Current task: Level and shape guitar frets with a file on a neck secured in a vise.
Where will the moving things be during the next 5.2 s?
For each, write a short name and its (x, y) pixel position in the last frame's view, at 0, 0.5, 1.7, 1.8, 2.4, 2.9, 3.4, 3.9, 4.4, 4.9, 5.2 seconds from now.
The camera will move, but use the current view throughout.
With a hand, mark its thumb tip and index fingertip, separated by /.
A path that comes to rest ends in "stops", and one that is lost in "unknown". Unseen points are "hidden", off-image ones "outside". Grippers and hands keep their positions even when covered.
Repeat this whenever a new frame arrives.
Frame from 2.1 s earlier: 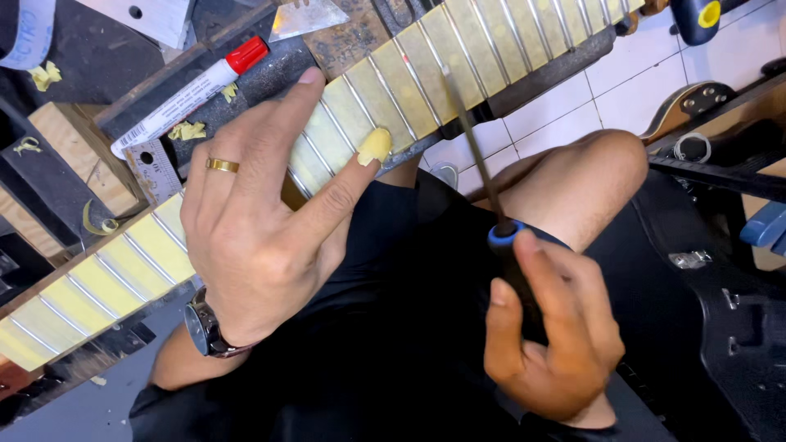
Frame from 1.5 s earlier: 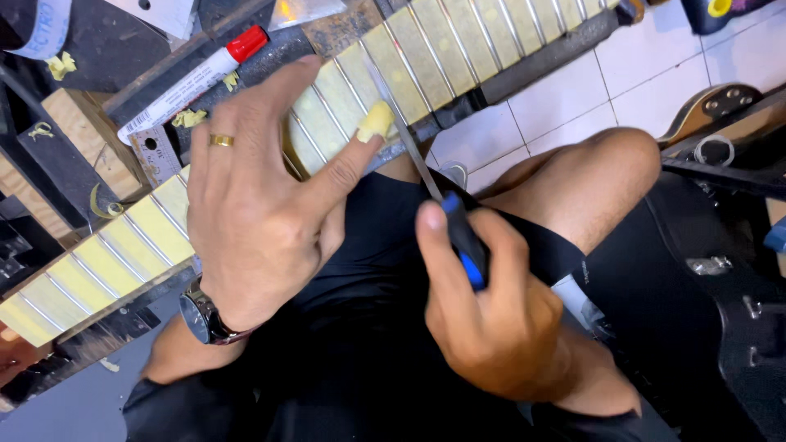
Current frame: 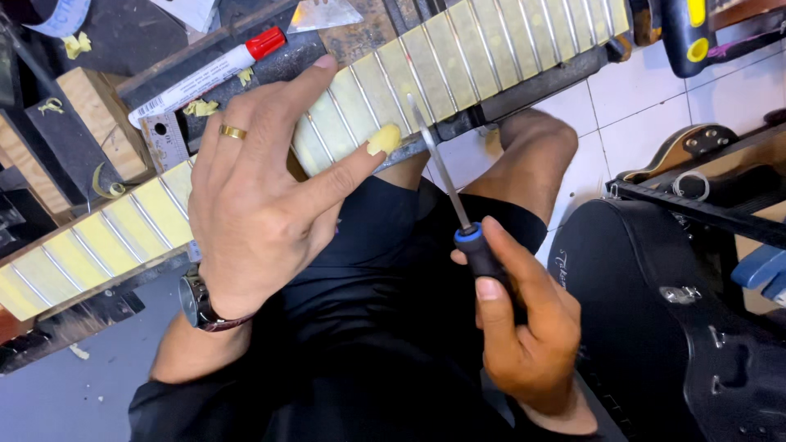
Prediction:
metal file with black and blue handle: (462, 219) (424, 176) (455, 229) (434, 196) (434, 182) (435, 183) (425, 139) (625, 269) (589, 251) (560, 236) (545, 229)
left hand: (347, 147)/(382, 129) (353, 150)/(392, 126) (363, 146)/(387, 123) (360, 148)/(384, 125) (331, 144)/(380, 112) (338, 148)/(380, 119) (375, 165)/(364, 135) (421, 351)/(441, 357) (382, 196)/(384, 180) (375, 137)/(368, 114) (372, 143)/(367, 116)
right hand: (488, 280)/(493, 225) (449, 236)/(445, 173) (474, 284)/(477, 236) (449, 252)/(452, 204) (452, 244)/(455, 186) (459, 245)/(458, 183) (449, 210)/(449, 141) (602, 311)/(669, 238) unknown

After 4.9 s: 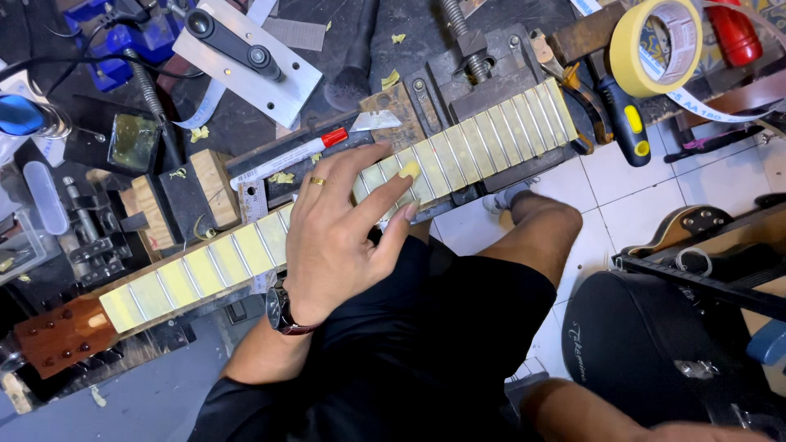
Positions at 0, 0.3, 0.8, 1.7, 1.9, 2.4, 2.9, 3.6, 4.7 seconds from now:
metal file with black and blue handle: (548, 280) (537, 275) (463, 269) (438, 216) (453, 238) (432, 216) (449, 228) (451, 256) (448, 241)
left hand: (409, 198)/(405, 183) (406, 203)/(404, 185) (394, 220)/(404, 208) (392, 210)/(413, 204) (390, 211)/(418, 204) (396, 213)/(411, 199) (390, 209)/(411, 196) (388, 210)/(413, 190) (387, 202)/(406, 185)

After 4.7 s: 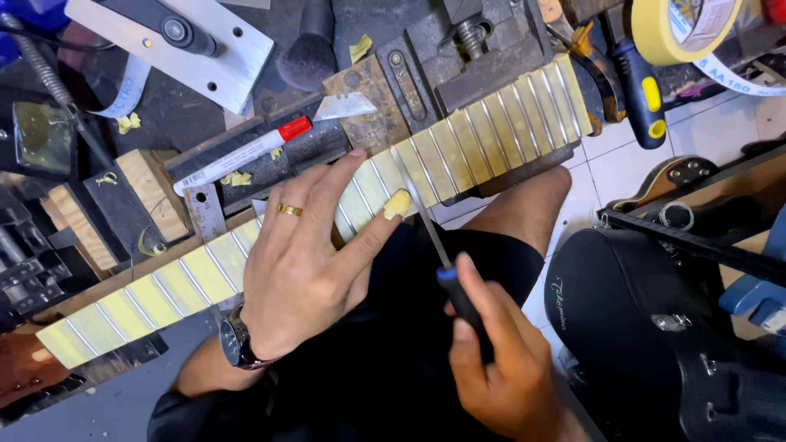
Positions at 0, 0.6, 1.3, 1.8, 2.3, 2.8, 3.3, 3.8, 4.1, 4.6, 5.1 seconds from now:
metal file with black and blue handle: (442, 258) (449, 275) (429, 228) (449, 241) (444, 264) (424, 217) (422, 213) (427, 218) (438, 245) (463, 289) (447, 250)
left hand: (369, 218)/(391, 201) (373, 218)/(399, 200) (376, 217)/(410, 217) (388, 221)/(407, 220) (386, 224)/(410, 211) (386, 222)/(403, 203) (378, 218)/(403, 201) (373, 218)/(400, 204) (371, 217)/(405, 202) (388, 224)/(406, 219) (375, 215)/(395, 217)
right hand: (462, 320)/(464, 258) (465, 329)/(465, 278) (452, 294)/(452, 239) (469, 297)/(472, 241) (455, 314)/(455, 278) (442, 282)/(439, 237) (440, 279)/(438, 230) (447, 279)/(446, 224) (457, 301)/(453, 250) (476, 344)/(481, 295) (469, 304)/(463, 246)

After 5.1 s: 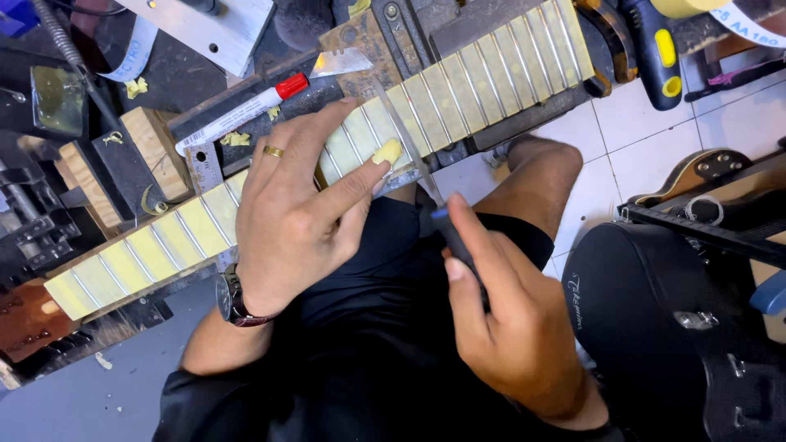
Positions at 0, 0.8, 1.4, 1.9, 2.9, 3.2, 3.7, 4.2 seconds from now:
metal file with black and blue handle: (435, 199) (457, 244) (444, 236) (431, 203) (434, 207) (419, 177) (451, 238) (441, 224)
left hand: (364, 165)/(382, 164) (373, 172)/(388, 163) (357, 171)/(395, 159) (359, 169)/(393, 154) stops
right hand: (456, 255)/(450, 194) (474, 302)/(474, 260) (460, 284)/(454, 248) (446, 262)/(445, 219) (446, 260)/(450, 215) (435, 240)/(435, 194) (460, 292)/(465, 254) (449, 276)/(455, 231)

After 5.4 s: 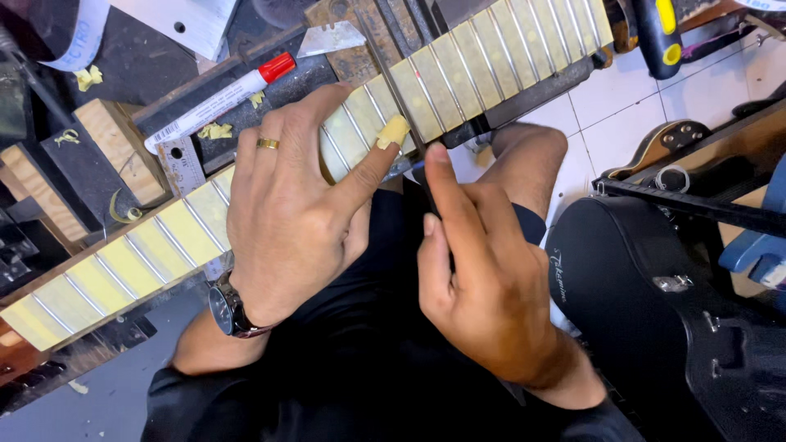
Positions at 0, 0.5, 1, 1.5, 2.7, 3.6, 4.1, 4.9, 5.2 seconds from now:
metal file with black and blue handle: (421, 153) (449, 198) (416, 143) (413, 144) (437, 200) (444, 203) (469, 236) (439, 197) (460, 223)
left hand: (361, 156)/(392, 140) (348, 163)/(385, 147) (362, 151)/(383, 140) (367, 151)/(380, 144) (376, 165)/(406, 153) (380, 164)/(400, 153) (369, 161)/(405, 144) (368, 157)/(401, 142) (360, 160)/(398, 141)
right hand: (439, 223)/(436, 163) (463, 254)/(457, 217) (450, 220)/(422, 166) (434, 212)/(419, 160) (462, 255)/(449, 216) (460, 256)/(458, 218) (478, 280)/(484, 250) (454, 252)/(454, 207) (474, 279)/(479, 240)

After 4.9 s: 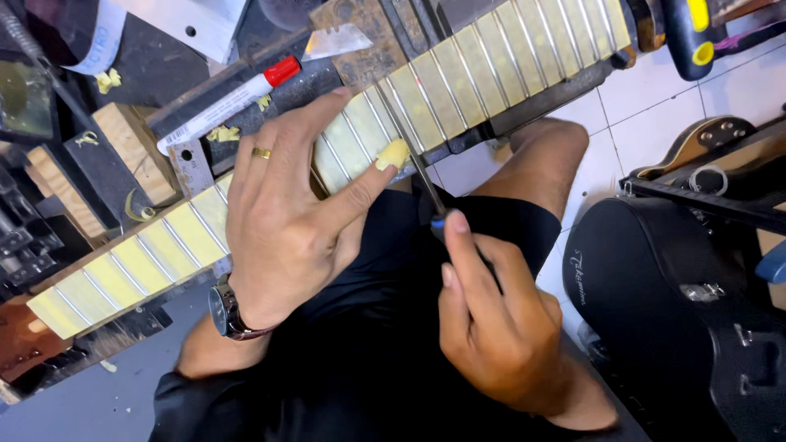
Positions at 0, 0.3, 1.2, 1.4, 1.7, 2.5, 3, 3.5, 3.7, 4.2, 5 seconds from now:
metal file with black and blue handle: (438, 206) (461, 233) (459, 232) (466, 238) (419, 148) (427, 148) (467, 234) (440, 183) (445, 180) (424, 153) (427, 156)
left hand: (367, 164)/(399, 150) (360, 167)/(398, 149) (362, 161)/(402, 147) (366, 158)/(404, 144) (361, 159)/(402, 145) (364, 161)/(408, 139) (357, 168)/(402, 137) (359, 168)/(400, 136) (350, 166)/(403, 134) stops
right hand: (453, 263)/(454, 218) (474, 291)/(480, 251) (473, 292)/(478, 251) (476, 294)/(482, 253) (442, 214)/(437, 159) (450, 224)/(446, 173) (476, 279)/(482, 239) (455, 250)/(460, 202) (463, 242)/(466, 187) (444, 224)/(444, 167) (449, 223)/(448, 164)

